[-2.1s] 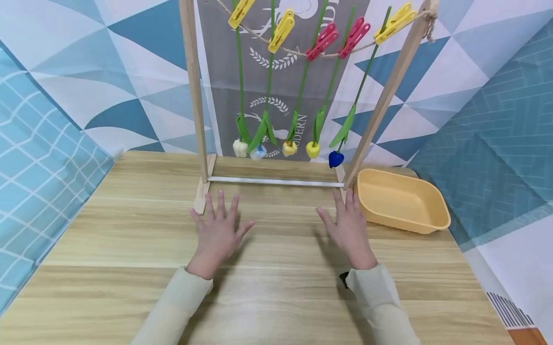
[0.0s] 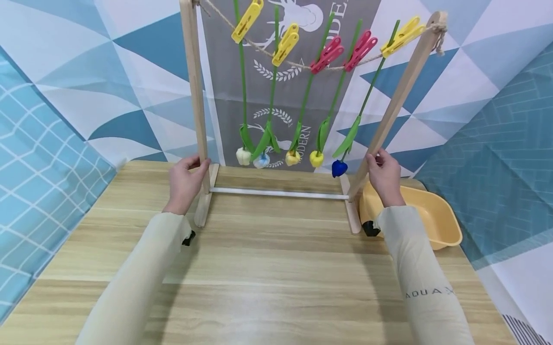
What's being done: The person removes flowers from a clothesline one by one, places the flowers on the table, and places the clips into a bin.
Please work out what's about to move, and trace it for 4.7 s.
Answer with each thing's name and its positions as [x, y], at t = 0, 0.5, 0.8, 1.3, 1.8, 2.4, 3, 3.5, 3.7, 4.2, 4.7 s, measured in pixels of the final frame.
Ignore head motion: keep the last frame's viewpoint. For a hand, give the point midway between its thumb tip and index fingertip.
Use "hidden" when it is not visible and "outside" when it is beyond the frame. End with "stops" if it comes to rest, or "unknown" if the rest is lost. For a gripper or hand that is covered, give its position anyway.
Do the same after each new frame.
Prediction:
wooden clothesline rack: [280, 194] [278, 196] [280, 202] [281, 203] [281, 208] stops
light blue tulip: [272, 103] [271, 107] [272, 107] [274, 118] stops
left hand: [201, 157] [196, 159] [196, 165] [197, 167] [192, 169] [198, 164] [216, 143] [227, 115] [227, 107] [233, 95] [234, 87]
right hand: [367, 150] [368, 153] [370, 156] [372, 159] [377, 164] [359, 170] [329, 153] [288, 115] [274, 94] [252, 49] [240, 10]

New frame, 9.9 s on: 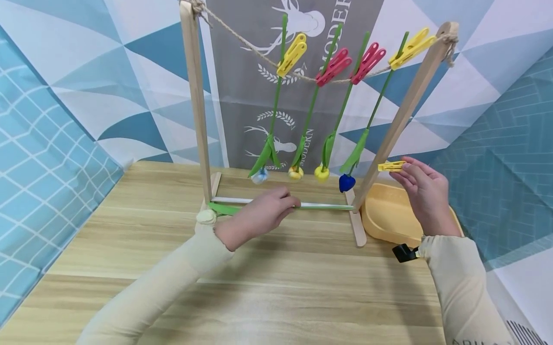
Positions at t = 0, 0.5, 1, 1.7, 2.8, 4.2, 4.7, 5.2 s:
cream white tulip: [273, 206] [271, 225] [270, 228] [266, 230] [263, 235] [265, 232] stops
yellow clothespin: [391, 167] [389, 179] [389, 188] [382, 207] [373, 215] stops
left hand: [292, 210] [292, 226] [290, 229] [288, 232] [284, 236] [281, 239] [273, 236] [254, 218]
right hand: [400, 160] [397, 174] [398, 185] [386, 202] [375, 217] [375, 208] [367, 202] [355, 199]

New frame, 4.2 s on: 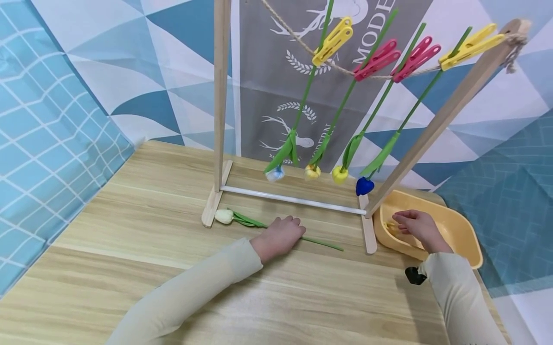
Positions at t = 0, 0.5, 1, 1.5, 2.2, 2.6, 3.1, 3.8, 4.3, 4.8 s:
left hand: [291, 238] [282, 234] [267, 216] [263, 187] [256, 167] [255, 164] [259, 155] [268, 133] [278, 114] [293, 99]
right hand: [392, 216] [386, 210] [375, 206] [361, 191] [349, 178] [345, 173] [340, 163] [331, 139] [334, 106] [348, 59]

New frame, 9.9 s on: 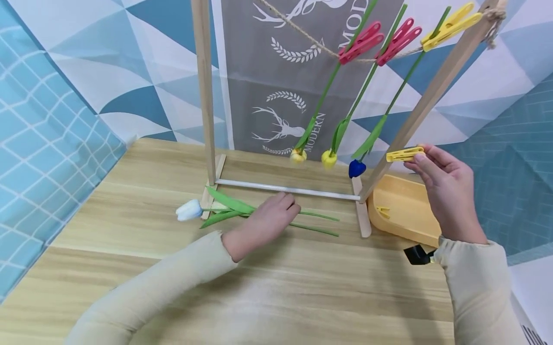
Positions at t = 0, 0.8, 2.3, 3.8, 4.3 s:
light blue tulip: [257, 211] [261, 232] [259, 241] stops
yellow clothespin: [405, 154] [406, 185] [383, 196] [381, 200] [380, 201]
left hand: [284, 213] [288, 235] [284, 245] [281, 245] [280, 247]
right hand: [412, 150] [414, 183] [384, 195] [381, 202] [382, 201]

